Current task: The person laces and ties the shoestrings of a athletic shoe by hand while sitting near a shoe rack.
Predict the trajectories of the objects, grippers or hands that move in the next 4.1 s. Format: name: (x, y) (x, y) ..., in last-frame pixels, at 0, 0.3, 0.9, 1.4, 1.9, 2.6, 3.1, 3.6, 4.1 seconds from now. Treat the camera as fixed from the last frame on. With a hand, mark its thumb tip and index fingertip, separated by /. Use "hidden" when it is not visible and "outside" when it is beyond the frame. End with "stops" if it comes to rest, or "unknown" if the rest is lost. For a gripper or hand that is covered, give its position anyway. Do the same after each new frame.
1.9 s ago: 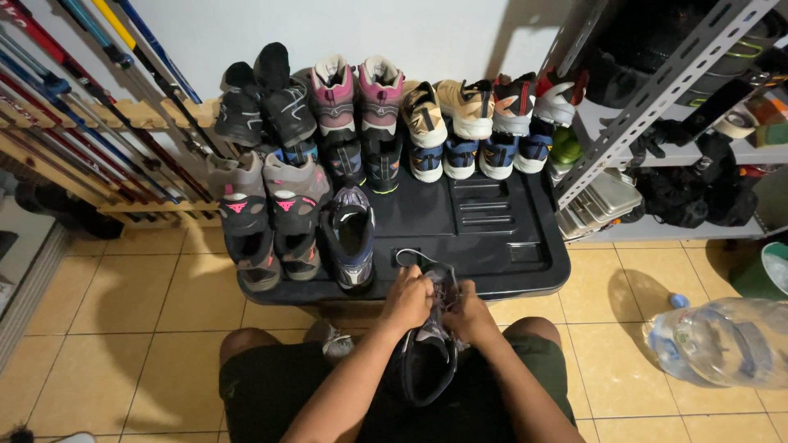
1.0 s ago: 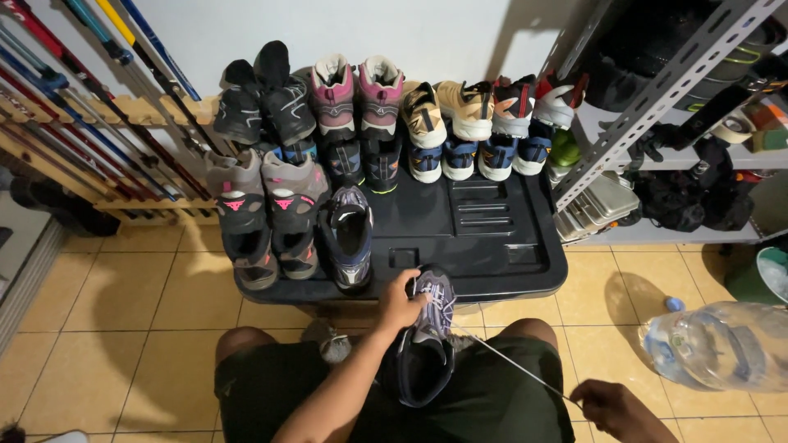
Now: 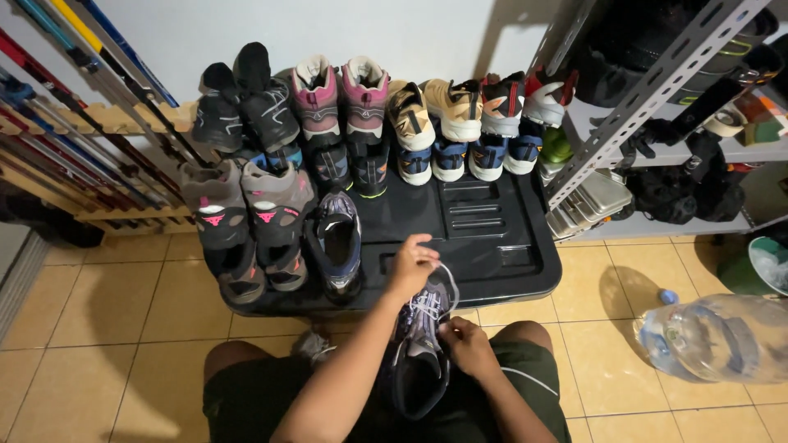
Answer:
white shoelace: (431, 305) (435, 318) (462, 327) (429, 308) (432, 308) (434, 307) (446, 311) (435, 304) (428, 303)
left hand: (436, 264)/(432, 241) (446, 282)/(455, 271) (422, 299)/(438, 294) (411, 303)/(412, 299) (403, 304)/(407, 300) (428, 298)/(432, 292) (437, 301)/(443, 290) (404, 303)/(409, 292) (420, 305)/(404, 295)
right hand: (442, 325)/(444, 336) (450, 324)/(450, 334) (587, 370)/(589, 374) (449, 323)/(451, 322) (468, 326)/(468, 329) (435, 315)/(431, 293) (449, 316)/(451, 300) (495, 304)/(495, 293) (442, 304)/(438, 306)

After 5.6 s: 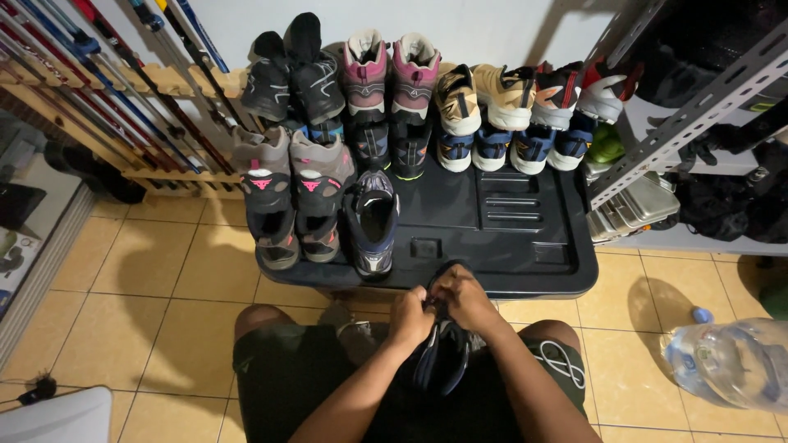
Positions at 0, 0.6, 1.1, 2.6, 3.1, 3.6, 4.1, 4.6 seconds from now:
purple and grey athletic shoe: (442, 337) (444, 335) (448, 331) (440, 330) (451, 326) stops
white shoelace: (438, 308) (439, 306) (436, 303) (430, 300) (455, 293) (452, 289) (455, 288) (449, 291)
left hand: (433, 308)/(428, 302) (432, 305)/(425, 299) (424, 294)/(420, 297) (191, 346)/(193, 349) (435, 295)/(427, 299) (383, 273)/(384, 285) (436, 295)/(431, 292) (417, 291)/(421, 302)
right hand: (437, 292)/(432, 294) (435, 297)/(434, 297) (437, 295)/(436, 292) (475, 286)/(475, 279) (470, 311)/(476, 318) (480, 304)/(485, 314) (476, 307)/(477, 315) (476, 306)/(467, 302)

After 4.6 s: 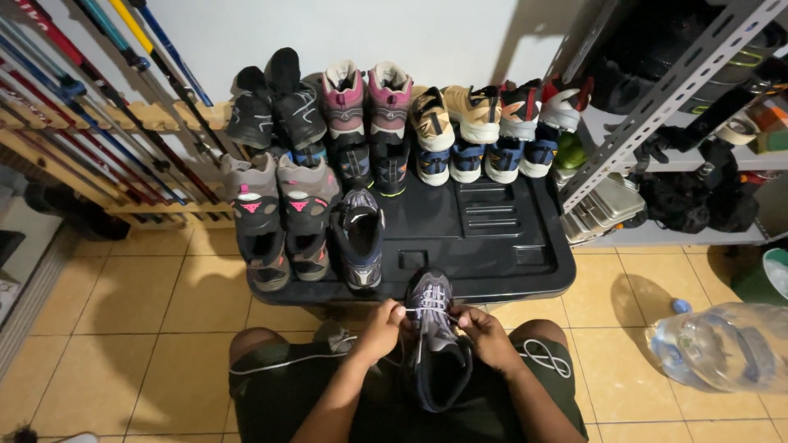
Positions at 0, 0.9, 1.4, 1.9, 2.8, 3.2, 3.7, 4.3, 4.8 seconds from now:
purple and grey athletic shoe: (436, 341) (421, 351) stops
white shoelace: (431, 305) (425, 282) (421, 300) (421, 300) (427, 295) stops
left hand: (400, 308)/(405, 318) (424, 269)/(428, 287) (420, 272)/(429, 294) (308, 285)/(321, 296) (414, 282)/(417, 279) (419, 303)/(415, 280) (431, 328)/(414, 304) (435, 339)/(405, 283) (431, 337)/(411, 290)
right hand: (458, 317)/(449, 315) (417, 324)/(415, 313) (411, 318)/(411, 298) (523, 294)/(518, 281) (459, 307)/(456, 302) (452, 323)/(450, 322) (435, 318)/(439, 314) (435, 322)/(441, 317) (434, 316)/(441, 316)

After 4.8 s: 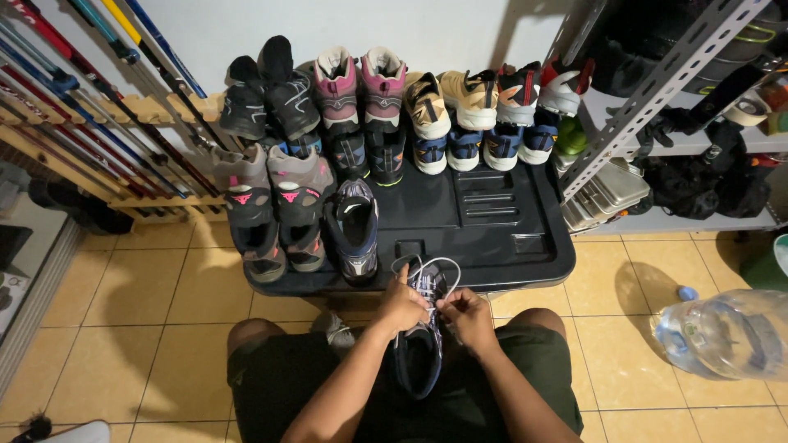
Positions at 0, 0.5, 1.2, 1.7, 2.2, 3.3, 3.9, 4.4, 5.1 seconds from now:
white shoelace: (431, 283) (430, 282) (430, 282) (430, 281) (427, 282) (427, 280) (430, 281) (437, 304) (424, 297)
left hand: (434, 324)/(415, 278) (435, 322)/(415, 278) (436, 323)/(412, 279) (434, 325)/(412, 282) (431, 322)/(424, 298) (430, 318)/(403, 270) (431, 315)/(433, 305) (421, 315)/(417, 285) (403, 307)/(405, 293)
right hand: (438, 303)/(445, 304) (436, 302)/(443, 302) (438, 310)/(442, 306) (439, 309)/(443, 302) (437, 304)/(436, 303) (439, 324)/(439, 305) (437, 318)/(445, 326) (548, 332)/(540, 333) (447, 322)/(445, 316)

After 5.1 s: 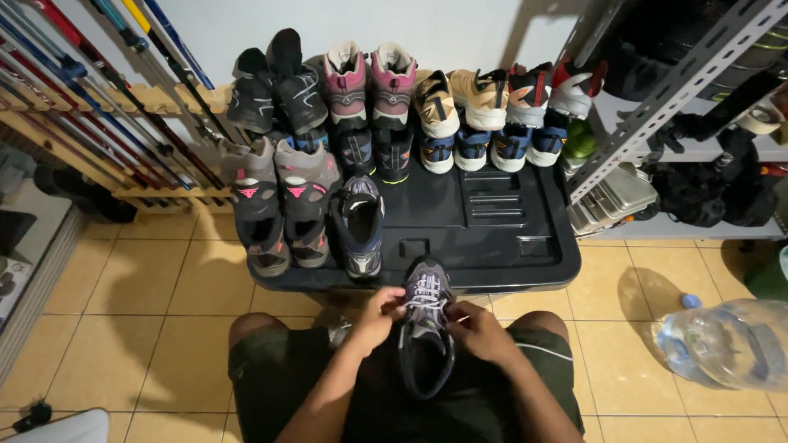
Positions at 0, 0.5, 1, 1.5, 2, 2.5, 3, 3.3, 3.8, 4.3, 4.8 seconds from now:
white shoelace: (426, 297) (426, 298) (426, 297) (427, 291) (423, 294) (416, 304) (418, 315) stops
left hand: (404, 306)/(407, 291) (387, 297)/(390, 295) (398, 295)/(401, 286) (373, 288)/(380, 280) (398, 293)/(405, 284) (414, 298)/(412, 282) (422, 320)/(406, 312) (413, 318)/(403, 308) (412, 318)/(401, 306) (415, 312)/(406, 307) (413, 311)/(407, 307)
right hand: (449, 322)/(447, 316) (482, 325)/(482, 330) (473, 318)/(470, 304) (484, 285)/(485, 274) (445, 296)/(443, 295) (417, 309)/(408, 294) (419, 299)/(413, 299) (416, 301)/(411, 301) (407, 309)/(400, 307) (406, 303)/(405, 299) (407, 304)/(405, 296)

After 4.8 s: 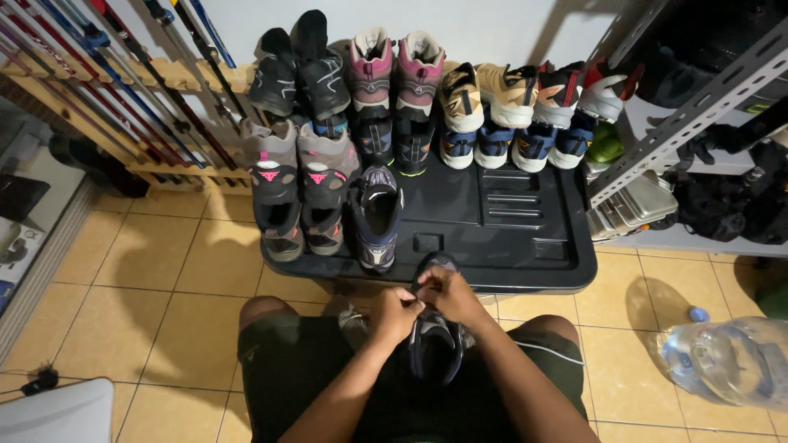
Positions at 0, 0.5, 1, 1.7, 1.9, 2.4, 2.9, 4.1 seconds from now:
purple and grey athletic shoe: (436, 322) (437, 321) (439, 323) (442, 322) (439, 320) (430, 316) (428, 311) (417, 287)
white shoelace: (427, 308) (427, 308) (430, 306) (429, 300) (423, 305) (410, 300) (430, 282) (420, 273)
left hand: (423, 304)/(417, 299) (416, 299)/(417, 298) (423, 299)/(417, 302) (418, 301)/(418, 307) (400, 308)/(397, 316) (164, 360)/(158, 371) (412, 290)/(407, 286) (386, 273)/(386, 271)
right hand: (418, 296)/(416, 288) (421, 293)/(421, 295) (420, 293)/(418, 292) (428, 293)/(417, 289) (426, 293)/(417, 290) (442, 279)/(436, 269) (445, 304)/(445, 300) (452, 286)/(452, 288)

